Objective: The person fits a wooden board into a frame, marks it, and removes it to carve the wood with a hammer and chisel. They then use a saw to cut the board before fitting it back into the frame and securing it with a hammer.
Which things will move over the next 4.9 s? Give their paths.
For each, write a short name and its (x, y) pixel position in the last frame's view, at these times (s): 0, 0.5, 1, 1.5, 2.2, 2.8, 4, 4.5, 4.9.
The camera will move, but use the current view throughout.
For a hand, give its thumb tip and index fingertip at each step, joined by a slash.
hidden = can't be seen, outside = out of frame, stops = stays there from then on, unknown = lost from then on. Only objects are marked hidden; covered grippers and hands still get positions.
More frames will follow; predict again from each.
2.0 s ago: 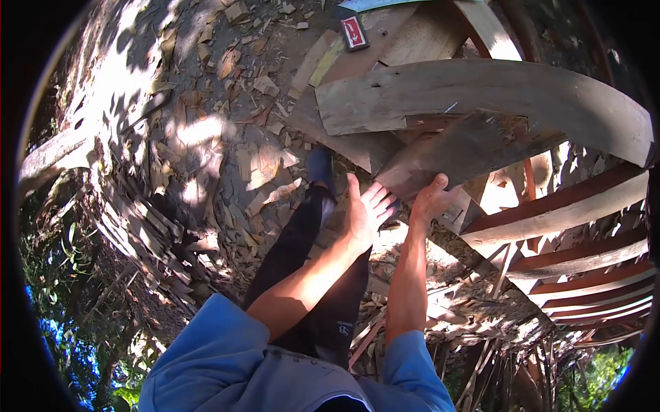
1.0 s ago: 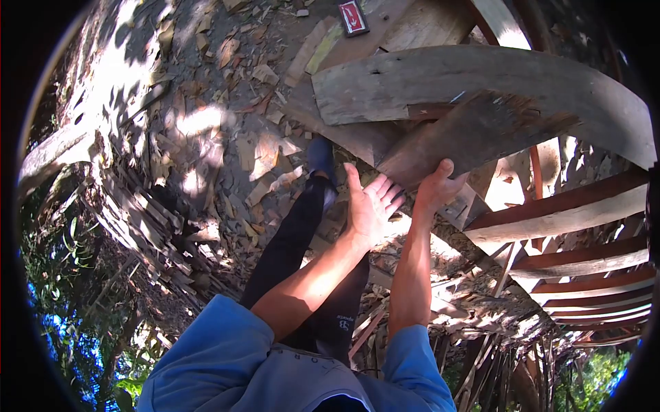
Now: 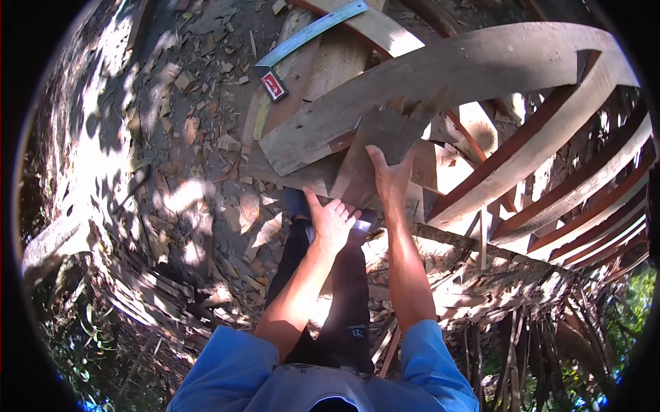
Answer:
short dark wooden board with a jagged end: (379, 149) (366, 151) (410, 145) (392, 139) (376, 154) (393, 201) (429, 196) stops
hammer with a wooden handle: (483, 235) (483, 235) (483, 235) (483, 235) (483, 235) (483, 235) (482, 259) (390, 228) (372, 212)
left hand: (302, 188)/(339, 203) (333, 182)/(314, 175) (432, 119)/(422, 85) (433, 117)/(406, 85) (443, 120)/(416, 88) (449, 178)/(435, 154) (392, 236)/(382, 206) (346, 177)/(345, 161) (346, 175)/(345, 159)
right hand: (367, 149)/(405, 133) (369, 158)/(400, 139) (417, 191)/(426, 183) (390, 161)/(399, 154) (356, 215)/(348, 216) (380, 252)/(379, 243) (462, 269)/(456, 270) (373, 244)/(365, 244) (363, 227)/(360, 235)

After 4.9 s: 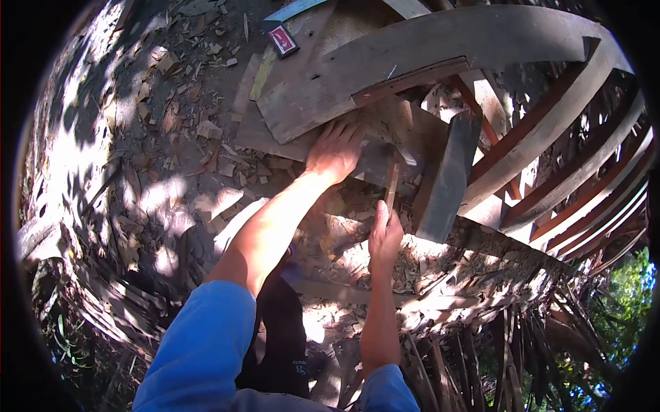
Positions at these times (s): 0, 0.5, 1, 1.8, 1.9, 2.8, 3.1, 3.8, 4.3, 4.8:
short dark wooden board with a jagged end: (448, 177) (448, 177) (448, 177) (448, 177) (448, 177) (446, 173) (439, 166) (408, 115) (415, 110) (415, 111)
hammer with a wooden handle: (392, 190) (425, 217) (539, 369) (530, 220) (525, 203) (492, 207) stops
left hand: (362, 144)/(362, 126) (361, 145)/(359, 127) (363, 145)/(361, 129) (361, 145)/(362, 126) (363, 146)/(362, 127) (362, 171)/(363, 185) (360, 210)/(370, 207) (322, 176)/(351, 179) (321, 178)/(351, 177) (323, 173)/(355, 173)
right hand: (385, 205)/(378, 218) (404, 233)/(391, 234) (507, 365)/(485, 305) (524, 233)/(524, 234) (518, 216)/(520, 218) (443, 205)/(436, 208) (409, 209)/(422, 192) (400, 121)/(413, 114) (414, 105)/(420, 111) (412, 107)/(419, 109)

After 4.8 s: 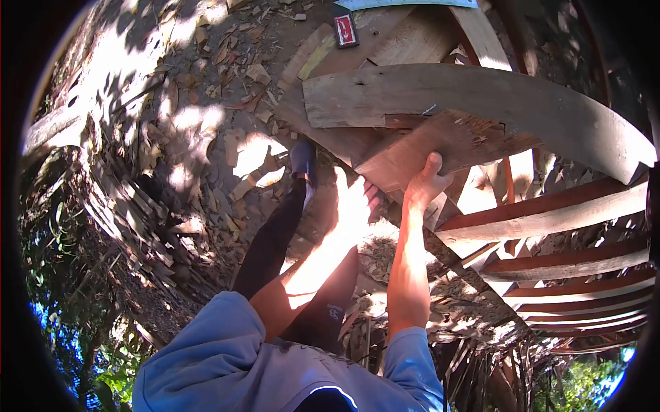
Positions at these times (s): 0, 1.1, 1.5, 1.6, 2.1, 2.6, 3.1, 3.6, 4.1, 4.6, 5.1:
left hand: (336, 171)/(368, 175) (337, 164)/(364, 177) (342, 164)/(363, 179) (341, 162)/(363, 178) (337, 165)/(369, 176) (341, 172)/(359, 173) (343, 168)/(372, 177) (345, 162)/(363, 178) (350, 161)/(371, 178) (344, 163)/(364, 176) (340, 161)/(368, 176)
right hand: (434, 150)/(446, 147) (440, 143)/(448, 155) (436, 144)/(459, 147) (457, 157)/(468, 148) (453, 135)/(457, 132) (457, 137)/(457, 132) (449, 135)/(460, 132) (485, 168)/(490, 156) (447, 130)/(462, 131) (463, 134)/(462, 131) (462, 140)/(476, 141)

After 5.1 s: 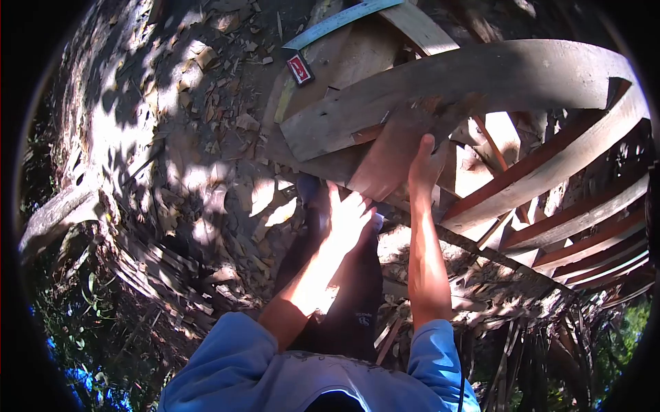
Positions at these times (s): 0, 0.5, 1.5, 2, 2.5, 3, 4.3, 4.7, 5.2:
short dark wooden board with a jagged end: (404, 146) (402, 146) (401, 142) (394, 136) (377, 134) (395, 143) (428, 140) (403, 149) (398, 150)
left hand: (328, 185)/(360, 190) (339, 189)/(347, 188) (387, 168)/(372, 151) (383, 162)/(370, 148) (367, 160)/(345, 143) (375, 174)/(346, 148) (396, 168)/(371, 139) (383, 176)/(357, 144) (277, 254)/(268, 254)
right hand: (422, 132)/(442, 127) (394, 139)/(427, 128) (443, 145)/(422, 128) (460, 149)/(445, 128) (487, 154)/(468, 142) (460, 128)/(442, 123) (468, 110)/(444, 103) (454, 170)/(431, 157) (367, 234)/(360, 237)

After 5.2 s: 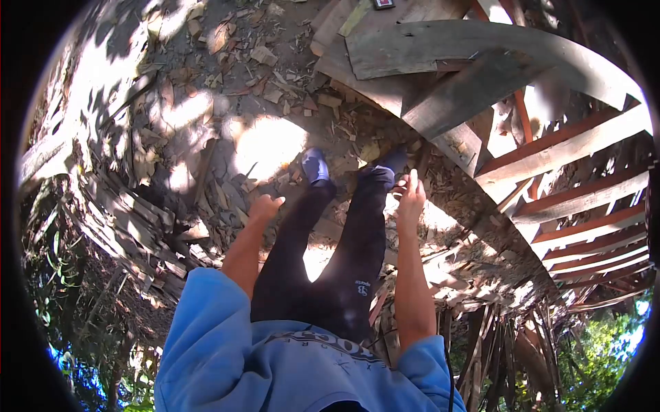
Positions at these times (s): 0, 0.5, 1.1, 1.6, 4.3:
left hand: (287, 196)/(272, 198) (313, 167)/(307, 169) (429, 157)/(408, 133) (493, 76)/(459, 95) (227, 168)/(224, 175)
right hand: (417, 171)/(405, 176) (411, 139)/(408, 149) (467, 147)/(456, 153) (591, 158)/(582, 158) unknown

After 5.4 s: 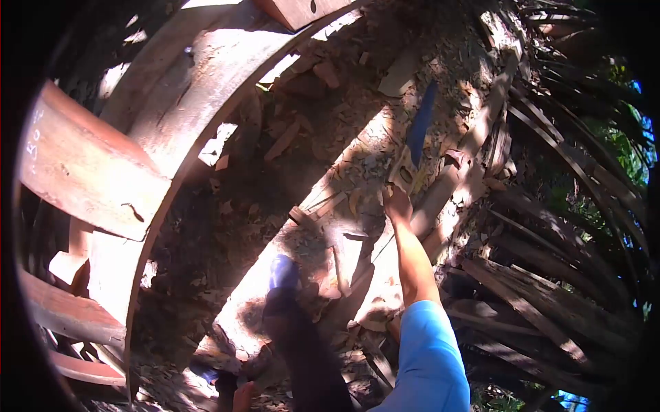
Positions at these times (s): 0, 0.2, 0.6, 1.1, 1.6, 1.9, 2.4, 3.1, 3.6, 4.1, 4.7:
short dark wooden board with a jagged end: (94, 391) (94, 391) (94, 391) (94, 391) (94, 391) (94, 391) (101, 393) (103, 385) (108, 393) stops
hand saw with a wooden handle: (417, 139) (414, 135) (428, 177) hidden hidden hidden outside hidden outside outside outside
left hand: (248, 382)/(253, 385) (236, 367)/(239, 371) (222, 364)/(234, 362) unknown
right hand: (382, 190)/(393, 189) (386, 169)/(400, 172) (423, 227)/(406, 225) unknown

